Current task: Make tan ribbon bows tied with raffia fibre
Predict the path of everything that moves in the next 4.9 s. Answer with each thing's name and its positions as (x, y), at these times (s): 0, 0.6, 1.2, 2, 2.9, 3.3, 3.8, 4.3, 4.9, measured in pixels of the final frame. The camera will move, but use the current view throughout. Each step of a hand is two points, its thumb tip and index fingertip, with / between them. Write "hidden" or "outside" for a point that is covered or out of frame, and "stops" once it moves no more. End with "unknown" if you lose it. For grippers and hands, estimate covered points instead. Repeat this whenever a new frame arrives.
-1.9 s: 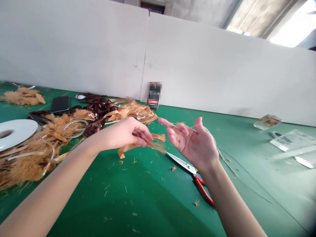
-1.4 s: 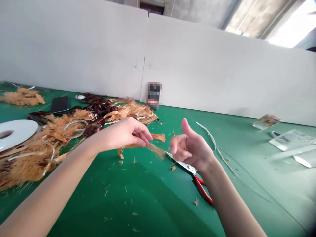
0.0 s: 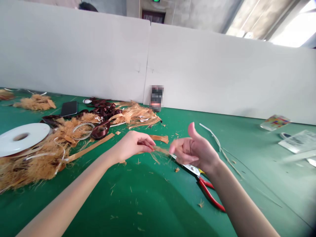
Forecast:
frayed tan ribbon strip: (152, 149) (149, 139) (149, 141) (152, 147) (156, 153) (158, 152) (159, 154) (157, 150) (157, 157)
wad of tan fibre thread: hidden hidden hidden hidden hidden (182, 131) (183, 130) (181, 138) (182, 131)
left hand: (153, 151)/(154, 148) (154, 140)/(153, 137) (151, 138)/(155, 140) (153, 145)/(156, 145) (156, 152)/(160, 152) (157, 151)/(161, 148) (161, 155)/(167, 152) (155, 148)/(161, 147) (158, 155)/(164, 156)
right hand: (187, 123)/(168, 154) (183, 122)/(188, 140) (173, 131)/(166, 166) (186, 120)/(184, 141) (178, 131)/(178, 148) (182, 142)/(176, 131) (168, 147)/(166, 139) (183, 132)/(172, 137) (186, 146)/(172, 124)

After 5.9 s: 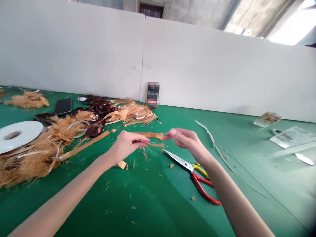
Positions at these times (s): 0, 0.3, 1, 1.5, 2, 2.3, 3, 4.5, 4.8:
frayed tan ribbon strip: (146, 144) (146, 145) (147, 151) (145, 142) (135, 139) (135, 143) (130, 151) (131, 146) (136, 149)
wad of tan fibre thread: hidden hidden (176, 128) (177, 132) (182, 131) (185, 130) (183, 125) (180, 119) (182, 122)
left hand: (147, 144)/(150, 143) (147, 145)/(151, 143) (151, 150)/(154, 146) (143, 143)/(148, 139) (141, 137)/(139, 137) (140, 143)/(139, 141) (138, 150)/(136, 150) (133, 143)/(137, 148) (137, 146)/(140, 151)

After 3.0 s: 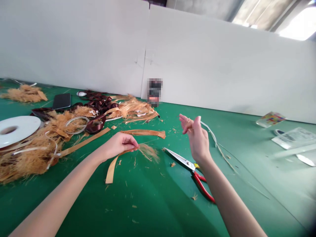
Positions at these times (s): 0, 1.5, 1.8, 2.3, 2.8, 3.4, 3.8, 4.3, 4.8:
frayed tan ribbon strip: (131, 149) (132, 144) (137, 148) (136, 143) (139, 146) (142, 147) (139, 142) (139, 142) (143, 147)
wad of tan fibre thread: (188, 123) (184, 118) (187, 120) (175, 137) (169, 128) (178, 124) (172, 141) (174, 140) (187, 120)
left hand: (140, 148)/(137, 149) (134, 141)/(139, 146) (139, 145)/(142, 149) (133, 140)/(140, 144) (136, 143)/(142, 149) (139, 145)/(144, 151) (135, 141)/(143, 142) (137, 143)/(144, 143) (138, 146)/(148, 150)
right hand: (198, 117)/(188, 135) (174, 132)/(177, 111) (169, 129)/(177, 139) (191, 113)/(164, 136) (176, 125)/(161, 117) (176, 120)/(178, 140) (183, 116)/(161, 144) (181, 120)/(161, 140) (166, 129)/(169, 134)

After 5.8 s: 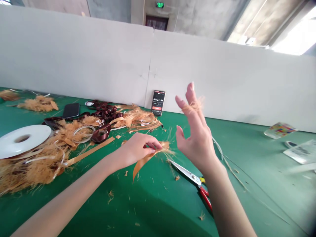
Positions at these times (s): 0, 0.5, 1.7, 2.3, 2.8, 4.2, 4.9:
frayed tan ribbon strip: (147, 157) (143, 150) (144, 143) (149, 143) (150, 142) (151, 149) (145, 145)
wad of tan fibre thread: (193, 107) (192, 119) hidden (192, 111) hidden (174, 138) (176, 127)
left hand: (157, 151)/(163, 151) (151, 145)/(155, 146) (150, 141)/(152, 132) (151, 147)/(155, 143) (147, 146)/(152, 141) (143, 147)/(151, 150) (136, 143)/(148, 145)
right hand: (184, 126)/(170, 99) (171, 134)/(180, 147) (173, 122)/(178, 139) (172, 127)/(171, 125) (189, 112)/(196, 128) (190, 108)/(169, 144) (161, 144)/(176, 151)

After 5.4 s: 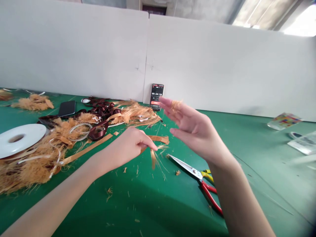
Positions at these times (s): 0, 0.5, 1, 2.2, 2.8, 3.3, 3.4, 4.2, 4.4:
frayed tan ribbon strip: (150, 149) (152, 146) (148, 143) (143, 126) (170, 146) (168, 157) (166, 158) (150, 146) (150, 142)
wad of tan fibre thread: (176, 107) (172, 119) hidden (189, 108) (222, 101) (203, 109) (199, 111) (191, 102) (194, 107)
left hand: (140, 146)/(157, 151) (144, 143)/(155, 148) (144, 141)/(153, 144) (146, 116)/(141, 128) (129, 128)/(133, 122) (168, 163)/(160, 133) (169, 160)/(162, 130) (160, 144)/(157, 134) (156, 142)/(155, 133)
right hand: (171, 127)/(159, 99) (185, 101)/(168, 134) (158, 134)/(164, 173) (182, 126)/(172, 111) (225, 107)/(219, 109) (204, 110)/(196, 117) (201, 111)/(192, 118) (167, 116)/(163, 115) (210, 92)/(182, 113)

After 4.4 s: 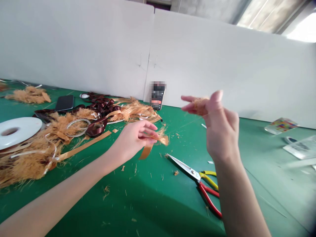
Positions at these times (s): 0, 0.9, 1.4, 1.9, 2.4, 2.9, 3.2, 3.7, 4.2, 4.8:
frayed tan ribbon strip: (151, 141) (144, 136) (142, 133) (147, 134) (147, 138) (141, 132) (136, 117) (135, 118) (149, 137) (147, 143)
wad of tan fibre thread: (199, 107) (183, 114) (173, 128) (168, 115) (186, 106) (172, 121) (184, 105) (189, 109) (194, 105) (188, 99)
left hand: (157, 141)/(155, 132) (149, 136)/(149, 130) (142, 130)/(146, 129) (144, 132)/(151, 136) (139, 136)/(148, 138) (136, 129)/(143, 131) (130, 113)/(138, 112) (127, 111)/(137, 111) (142, 131)/(150, 132) (143, 140)/(152, 144)
right hand: (218, 91)/(186, 112) (182, 108)/(177, 127) (160, 136)/(162, 137) (161, 132)/(155, 105) (180, 118)/(171, 101) (172, 112)/(166, 130) (169, 120)/(169, 95) (189, 110)/(183, 117) (172, 110)/(169, 111) (177, 114)/(175, 88)

